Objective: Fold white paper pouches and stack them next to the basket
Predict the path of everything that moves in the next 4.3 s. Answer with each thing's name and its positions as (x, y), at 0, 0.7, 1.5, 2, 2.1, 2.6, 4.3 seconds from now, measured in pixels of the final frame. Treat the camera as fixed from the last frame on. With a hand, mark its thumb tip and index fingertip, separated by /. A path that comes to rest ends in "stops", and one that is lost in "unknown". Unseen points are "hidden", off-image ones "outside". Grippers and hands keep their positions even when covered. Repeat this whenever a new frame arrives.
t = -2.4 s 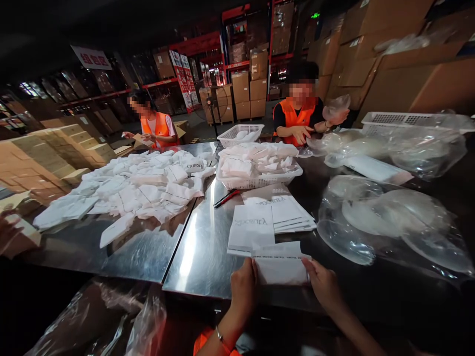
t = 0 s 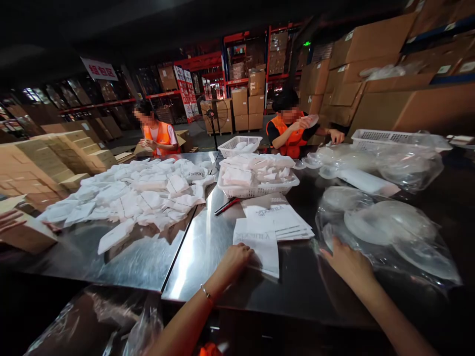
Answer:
white paper pouch: (258, 245) (261, 248) (259, 246) (256, 242) (252, 241) (253, 240) (278, 272)
translucent silicone pad: (334, 237) (280, 303) (278, 295) (274, 268) (274, 263) (276, 291) hidden
left hand: (246, 256)/(252, 260) (254, 266)/(252, 267) (252, 262)/(250, 264) (255, 265)/(254, 266) (256, 265)/(253, 265) (250, 259)/(248, 261) (256, 291)/(252, 272)
right hand: (325, 247)/(331, 245) (296, 327)/(280, 314) (287, 313)/(278, 308) unknown

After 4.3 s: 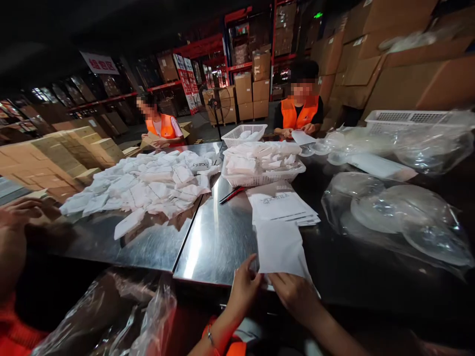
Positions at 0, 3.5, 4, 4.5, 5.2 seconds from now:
white paper pouch: (283, 255) (294, 266) (293, 268) (290, 269) (294, 267)
left hand: (262, 272)/(258, 255) (249, 266)/(264, 254) (280, 280)/(292, 268) (274, 281)/(288, 274) (282, 280)/(286, 276)

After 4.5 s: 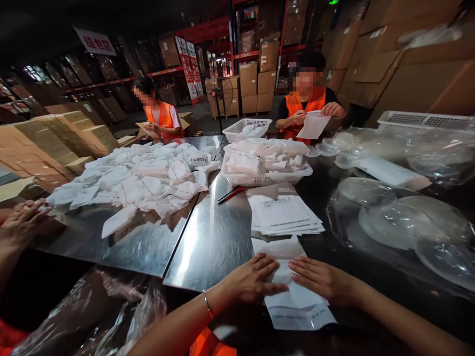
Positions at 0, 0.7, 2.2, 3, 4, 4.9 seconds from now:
white paper pouch: (289, 282) (295, 282) (288, 271) (285, 270) (289, 270) (243, 163)
left hand: (272, 293)/(288, 287) (281, 297)/(287, 292) (259, 266)/(260, 283) (255, 253)/(256, 256) (279, 264)/(265, 245) (278, 219)/(278, 216)
right hand: (307, 284)/(290, 276) (328, 296)/(315, 288) (318, 278)/(319, 296) (308, 260)/(318, 279) (299, 263)/(296, 247) (380, 224)/(383, 220)

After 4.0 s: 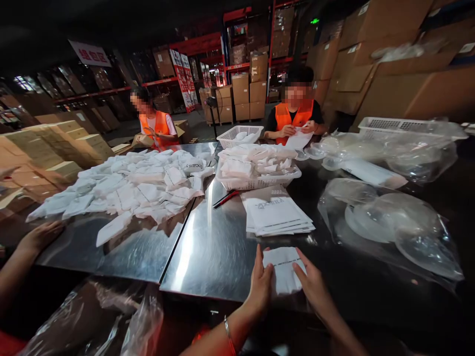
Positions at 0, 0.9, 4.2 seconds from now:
white paper pouch: (284, 270) (236, 168) (236, 168)
white paper pouch: (276, 215) (272, 212) (289, 268)
left hand: (272, 263)/(260, 247) (271, 220)/(270, 218) (279, 290)/(279, 283)
right hand: (292, 261)/(290, 247) (362, 220)/(366, 217) (277, 297)/(264, 295)

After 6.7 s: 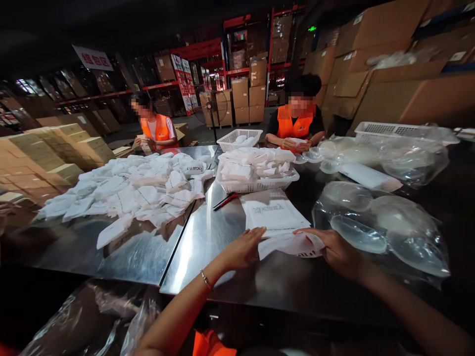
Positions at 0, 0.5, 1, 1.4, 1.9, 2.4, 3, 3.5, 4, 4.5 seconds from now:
white paper pouch: (288, 244) (283, 245) (278, 285) (279, 286) (281, 286) (278, 276) (277, 279) (275, 278) (280, 273) (277, 280)
left hand: (263, 267)/(267, 230) (262, 238)/(271, 249) (258, 301)/(272, 294) (261, 295)/(271, 287) (263, 309)/(270, 304) (248, 273)/(252, 285) (246, 272)/(250, 283) (245, 266)/(248, 269) (275, 287)/(278, 266) (264, 275)/(253, 252)
right hand: (308, 240)/(292, 238) (301, 227)/(296, 241) (299, 296)/(281, 288) (299, 296)/(281, 289) (310, 298)/(300, 295) (305, 274)/(309, 294) (301, 266)/(299, 276) (297, 260)/(303, 280) (278, 270)/(268, 253) (289, 262)/(280, 253)

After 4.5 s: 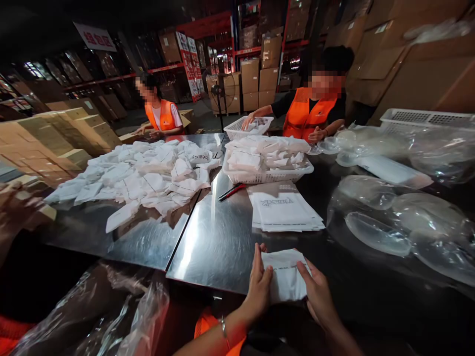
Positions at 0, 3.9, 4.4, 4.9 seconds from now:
white paper pouch: (284, 275) (244, 162) stops
white paper pouch: (284, 211) (306, 262) stops
left hand: (271, 268)/(260, 245) (281, 291)/(293, 270) (284, 281)/(274, 261) (286, 279)/(262, 254)

